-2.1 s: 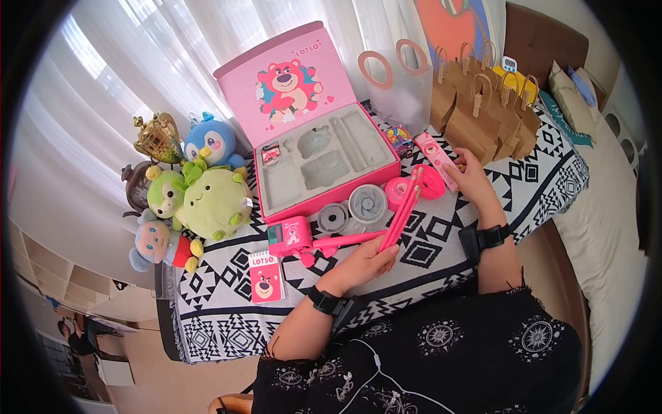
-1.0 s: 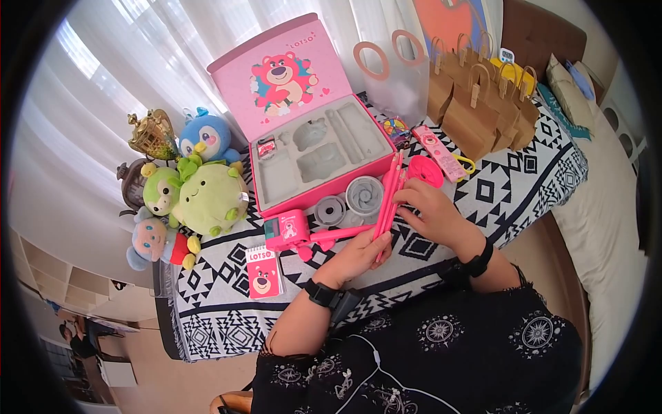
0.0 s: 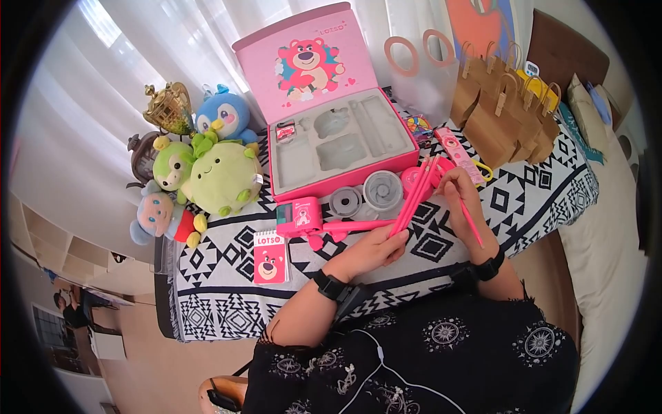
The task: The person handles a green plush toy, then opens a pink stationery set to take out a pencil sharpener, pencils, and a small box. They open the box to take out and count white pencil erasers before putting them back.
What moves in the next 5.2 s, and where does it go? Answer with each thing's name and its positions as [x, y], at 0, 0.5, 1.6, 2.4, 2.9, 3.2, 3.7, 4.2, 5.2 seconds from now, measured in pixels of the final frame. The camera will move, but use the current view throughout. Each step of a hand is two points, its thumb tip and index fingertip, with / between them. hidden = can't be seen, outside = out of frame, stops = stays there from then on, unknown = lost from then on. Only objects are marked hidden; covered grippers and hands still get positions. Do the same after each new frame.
bunch of pink pencils: [413, 199] [421, 202] [422, 211] [423, 210] [426, 217] [426, 221] [417, 217] stops
pink pencil: [468, 215] [500, 204] [523, 123] [501, 151] [507, 110] [505, 114] [482, 117] [479, 121] [468, 131]
left hand: [406, 230]/[400, 249] [412, 236]/[404, 249] [414, 243]/[406, 249] [415, 243]/[405, 250] [414, 245]/[411, 249] [408, 243]/[412, 228] [395, 236]/[400, 212] [403, 236]/[403, 219] [402, 235]/[401, 229]
right hand: [443, 184]/[443, 184] [473, 164]/[475, 164] [574, 107]/[518, 33] [571, 130]/[486, 78] [580, 142]/[495, 100] [579, 138]/[486, 97] [557, 124]/[467, 101] [543, 126]/[455, 106] [442, 133]/[442, 111]

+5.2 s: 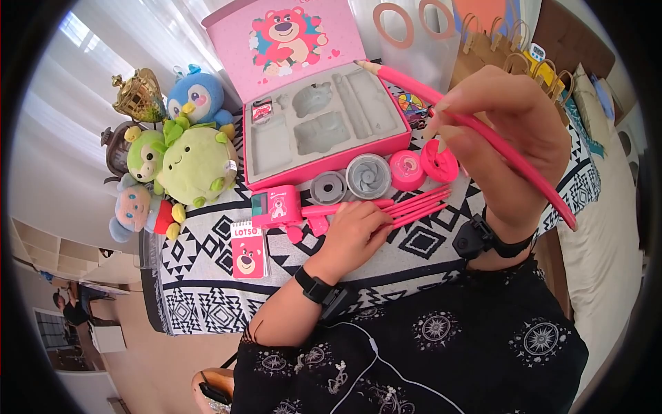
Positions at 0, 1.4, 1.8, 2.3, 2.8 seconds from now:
pink pencil: [484, 130] [423, 76] [411, 73] [403, 87] [398, 88]
right hand: [445, 128]/[449, 97] [394, 83]/[394, 70] [393, 73]/[395, 71] [374, 95]/[381, 99] [378, 92]/[386, 103]

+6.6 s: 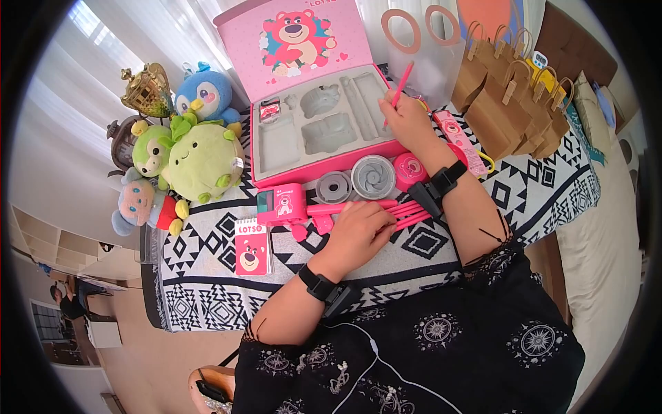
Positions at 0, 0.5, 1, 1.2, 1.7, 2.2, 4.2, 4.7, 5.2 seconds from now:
pink pencil: [398, 94] [404, 94] [398, 114] stops
right hand: [380, 101]/[390, 112] [382, 97]/[388, 107] [380, 101]/[382, 102] stops

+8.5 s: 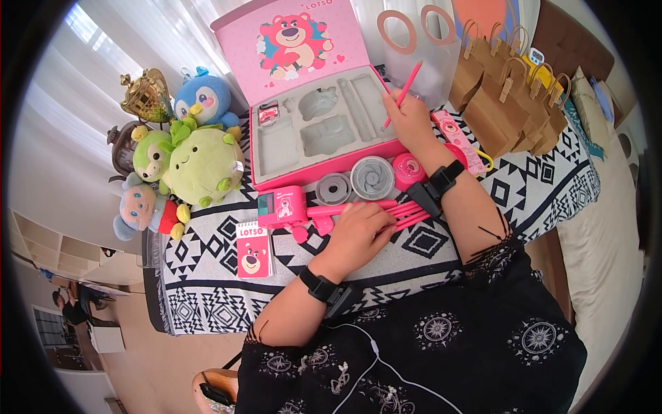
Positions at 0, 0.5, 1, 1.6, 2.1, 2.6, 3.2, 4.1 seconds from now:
pink pencil: [402, 95] [403, 95] [403, 96] [403, 95] [404, 96] [422, 105] [443, 161] [446, 172]
right hand: [385, 95]/[392, 110] [382, 96]/[392, 111] [382, 97]/[391, 111] [381, 97]/[390, 109] [381, 97]/[389, 109] [398, 94]/[399, 93] [431, 154]/[431, 141] [441, 157]/[438, 137]

